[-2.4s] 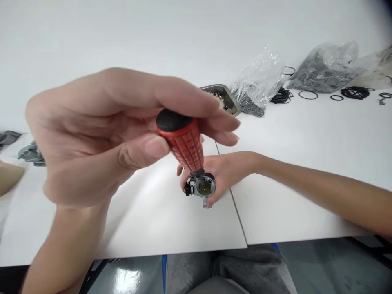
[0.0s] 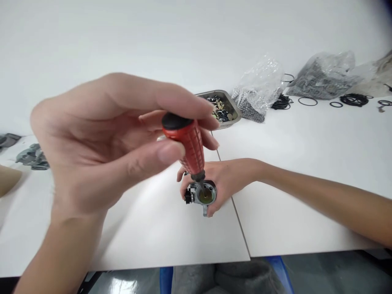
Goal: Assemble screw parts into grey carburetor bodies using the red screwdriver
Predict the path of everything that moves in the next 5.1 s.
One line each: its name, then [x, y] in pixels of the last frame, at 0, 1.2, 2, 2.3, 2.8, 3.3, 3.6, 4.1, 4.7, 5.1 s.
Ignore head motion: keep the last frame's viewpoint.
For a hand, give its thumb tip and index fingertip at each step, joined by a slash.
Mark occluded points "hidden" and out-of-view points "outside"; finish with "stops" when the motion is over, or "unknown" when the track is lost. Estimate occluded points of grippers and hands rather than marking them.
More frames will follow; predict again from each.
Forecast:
grey carburetor body with brass plate: [203, 194] [205, 195] [206, 195] [205, 195] [203, 197] [206, 209] [202, 195] [205, 201] [205, 208] [202, 194]

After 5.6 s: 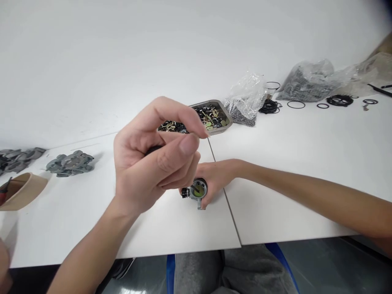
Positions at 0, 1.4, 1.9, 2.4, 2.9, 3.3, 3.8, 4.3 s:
red screwdriver: [178, 167] [177, 166] [174, 158] [175, 168] [166, 170] [175, 170] [167, 164] [174, 154]
left hand: [193, 141]/[204, 141] [195, 110]/[193, 125] [182, 124]/[176, 139] [197, 91]/[203, 122] unknown

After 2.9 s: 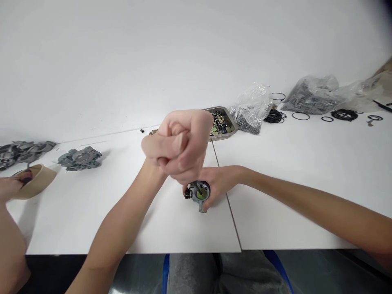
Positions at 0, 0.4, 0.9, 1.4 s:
red screwdriver: [189, 170] [194, 171] [189, 165] [194, 158]
left hand: [197, 136]/[185, 161] [227, 120]/[224, 145] [178, 156]/[162, 176] [223, 127]/[225, 135]

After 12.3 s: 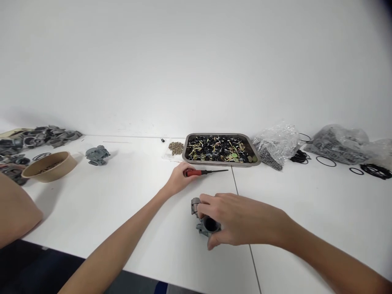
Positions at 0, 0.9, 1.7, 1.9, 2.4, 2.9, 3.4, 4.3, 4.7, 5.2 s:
red screwdriver: [202, 172] [147, 157] [149, 156] [152, 154] [177, 165] [177, 166] [177, 166] [178, 163] [176, 165] [179, 167]
small brass screw: hidden hidden hidden [173, 150] [204, 172] [205, 173] [204, 175] [203, 178] [200, 177] [201, 181]
left hand: [197, 174]/[196, 171] [141, 152]/[141, 157] [142, 151]/[141, 156] [146, 149]/[144, 153] [170, 155]/[169, 160] [170, 156]/[170, 161] [171, 155]/[171, 161] [168, 153]/[174, 158] [166, 155]/[171, 159] [169, 157]/[173, 160]
right hand: [211, 249]/[211, 225] [211, 184]/[205, 186] [210, 179]/[205, 186] [208, 176]/[206, 180] [203, 176]/[203, 171] [204, 175]/[206, 177] [204, 176]/[207, 180] [203, 179]/[204, 182] [231, 146]/[229, 145] [222, 154]/[222, 152]

